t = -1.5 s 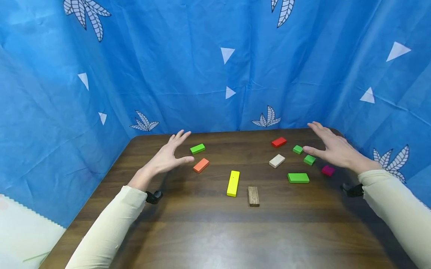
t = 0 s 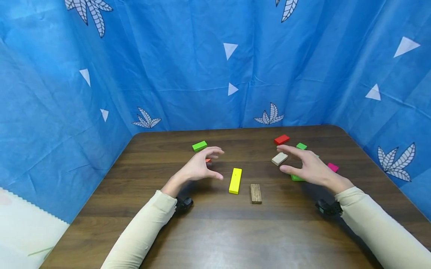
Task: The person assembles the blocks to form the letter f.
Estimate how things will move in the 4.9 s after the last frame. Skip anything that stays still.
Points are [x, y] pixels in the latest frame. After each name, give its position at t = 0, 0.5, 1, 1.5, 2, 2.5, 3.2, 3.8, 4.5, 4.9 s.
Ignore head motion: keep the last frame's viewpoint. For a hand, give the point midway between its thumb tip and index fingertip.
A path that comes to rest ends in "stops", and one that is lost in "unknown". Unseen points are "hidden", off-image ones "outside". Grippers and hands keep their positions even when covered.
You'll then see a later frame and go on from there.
long yellow block: [235, 181] [235, 181] [235, 181] [236, 181] [238, 179] [241, 176] [245, 175] stops
brown wood-grain block: [256, 194] [256, 194] [256, 194] [256, 194] [255, 193] [254, 198] [250, 197] [248, 195] stops
left hand: [223, 167] [231, 171] [232, 176] [235, 181] [237, 179] [240, 176] [244, 175] stops
right hand: [280, 158] [268, 170] [261, 179] [258, 187] [255, 195] [253, 200] [251, 201] stops

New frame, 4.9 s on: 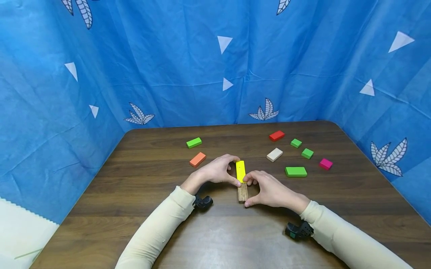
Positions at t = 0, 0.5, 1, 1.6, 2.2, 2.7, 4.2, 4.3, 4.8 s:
green rectangular block: [296, 172] [296, 172] [296, 172] [296, 172] [296, 172] [295, 170] [287, 161] [287, 160] [283, 159]
right hand: [243, 196] [245, 192] [260, 171] [287, 161] [291, 166] [291, 169] [285, 160] [284, 158] [281, 157]

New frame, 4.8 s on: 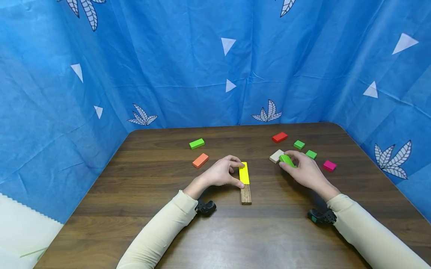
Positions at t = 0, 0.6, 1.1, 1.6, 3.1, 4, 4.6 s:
green rectangular block: [287, 161] [283, 158] [280, 157] [273, 155] [247, 154] [242, 156] [242, 156]
right hand: [284, 158] [277, 155] [272, 156] [270, 155] [247, 155] [244, 159] [243, 158]

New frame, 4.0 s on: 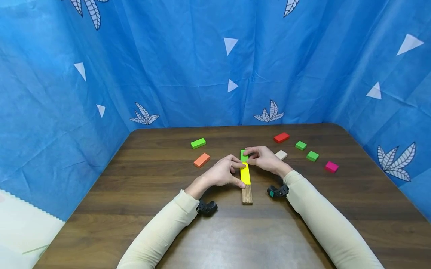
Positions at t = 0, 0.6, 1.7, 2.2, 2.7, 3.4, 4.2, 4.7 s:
pale cream wooden block: [281, 155] [281, 155] [281, 155] [281, 155] [281, 155] [281, 155] [278, 158] [270, 157]
right hand: [246, 160] [244, 159] [246, 156] [255, 154] [266, 150] [274, 155] [275, 159] [268, 157]

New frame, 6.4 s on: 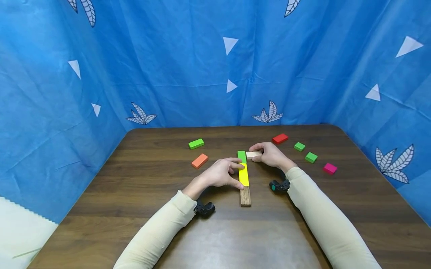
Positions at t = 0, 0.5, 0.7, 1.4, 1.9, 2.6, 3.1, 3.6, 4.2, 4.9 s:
left hand: [245, 178] [245, 179] [245, 179] [246, 179] [245, 179] [245, 179] [245, 179] [244, 175] [214, 155] [204, 159]

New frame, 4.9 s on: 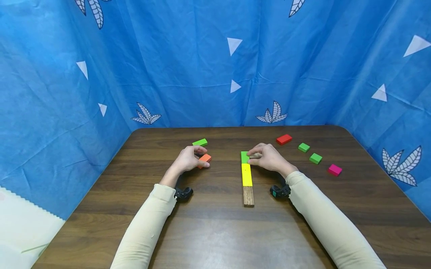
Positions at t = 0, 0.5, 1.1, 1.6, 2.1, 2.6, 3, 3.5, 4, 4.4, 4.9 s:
orange block: [204, 159] [204, 158] [210, 156] [221, 154] [228, 154] [232, 155] stops
left hand: [208, 159] [206, 160] [213, 157] [225, 155] [231, 154] [236, 155] [238, 156] [239, 156] [239, 156] [238, 154] [229, 144]

